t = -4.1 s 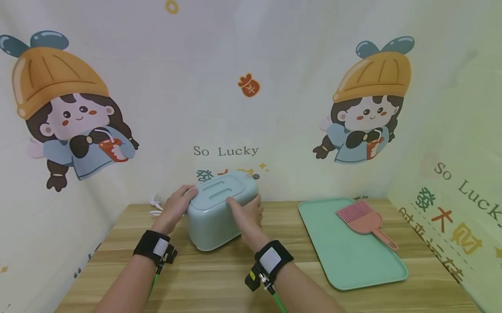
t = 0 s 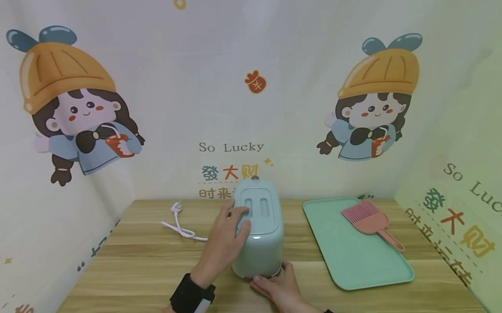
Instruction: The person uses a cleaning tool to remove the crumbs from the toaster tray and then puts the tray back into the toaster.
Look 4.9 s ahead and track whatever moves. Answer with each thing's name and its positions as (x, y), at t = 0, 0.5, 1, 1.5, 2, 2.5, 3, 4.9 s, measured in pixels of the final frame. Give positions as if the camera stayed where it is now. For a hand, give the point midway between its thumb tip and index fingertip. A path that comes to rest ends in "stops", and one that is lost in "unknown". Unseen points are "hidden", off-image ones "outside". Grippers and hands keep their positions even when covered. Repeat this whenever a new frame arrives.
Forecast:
metal crumb tray: hidden (254, 278) (253, 280) (254, 284) (254, 288) (254, 291) (253, 294) hidden
right hand: (260, 260) (259, 259) (259, 261) (259, 268) (255, 278) (254, 281) (253, 289) unknown

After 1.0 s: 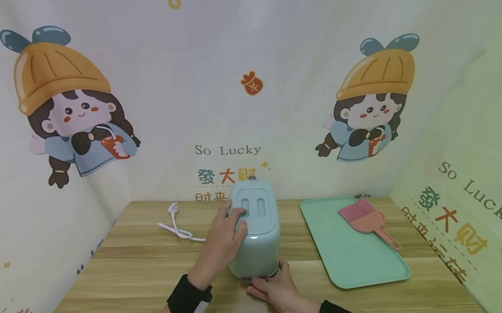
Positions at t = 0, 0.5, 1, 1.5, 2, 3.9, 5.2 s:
metal crumb tray: (252, 281) (253, 284) (253, 289) (252, 292) (252, 295) hidden hidden
right hand: (257, 261) (258, 269) (253, 279) (253, 282) (252, 289) unknown

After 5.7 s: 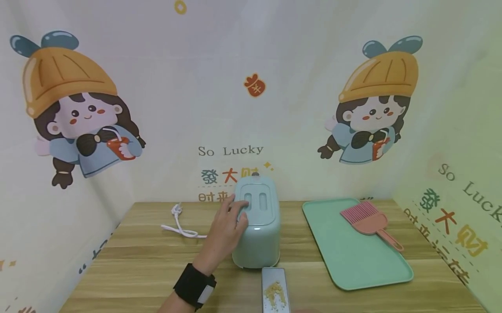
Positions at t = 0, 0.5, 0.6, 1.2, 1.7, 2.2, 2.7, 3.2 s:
metal crumb tray: hidden (302, 266) (305, 255) (304, 231) (303, 233) (301, 238) (304, 241) (304, 241)
left hand: (241, 204) (236, 200) (233, 202) (269, 242) (280, 245) stops

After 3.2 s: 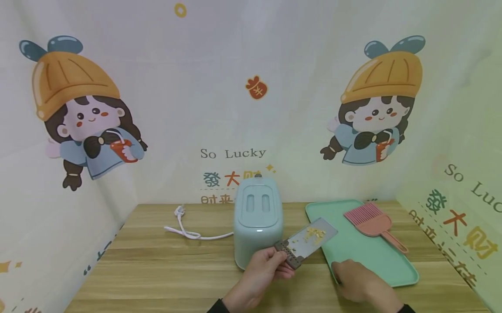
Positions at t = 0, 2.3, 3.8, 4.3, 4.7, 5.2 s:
metal crumb tray: (306, 243) (309, 247) (307, 267) (308, 268) (314, 270) (314, 268)
green plastic tray: (359, 244) (337, 262) stops
pink hand brush: (374, 225) (358, 237) (325, 239) (326, 242) (316, 240) (327, 233)
left hand: (280, 249) (281, 250) (287, 260) stops
right hand: (325, 274) (358, 242) (330, 206) (327, 212) (323, 210) (330, 206)

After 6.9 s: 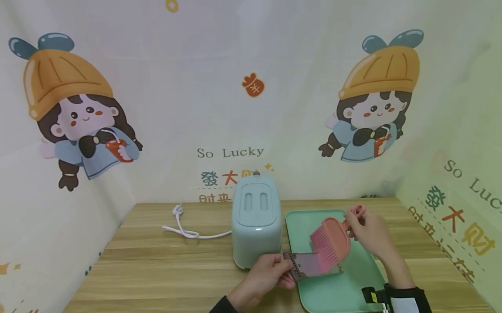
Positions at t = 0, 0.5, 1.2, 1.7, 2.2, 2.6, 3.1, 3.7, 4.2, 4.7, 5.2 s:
metal crumb tray: (310, 265) (307, 265) (308, 264) (308, 263) (304, 260) (304, 258) (304, 257) (303, 256) (304, 254) (303, 251) (303, 249)
pink hand brush: (334, 239) (323, 240) (327, 229) (345, 228) (341, 228) (340, 220) (340, 217) (342, 224) (344, 225) (353, 243) (352, 243)
right hand: (332, 211) (325, 211) (334, 204) (347, 204) (341, 206) (340, 203) (341, 202) (340, 203) (343, 204) (348, 211) (347, 211)

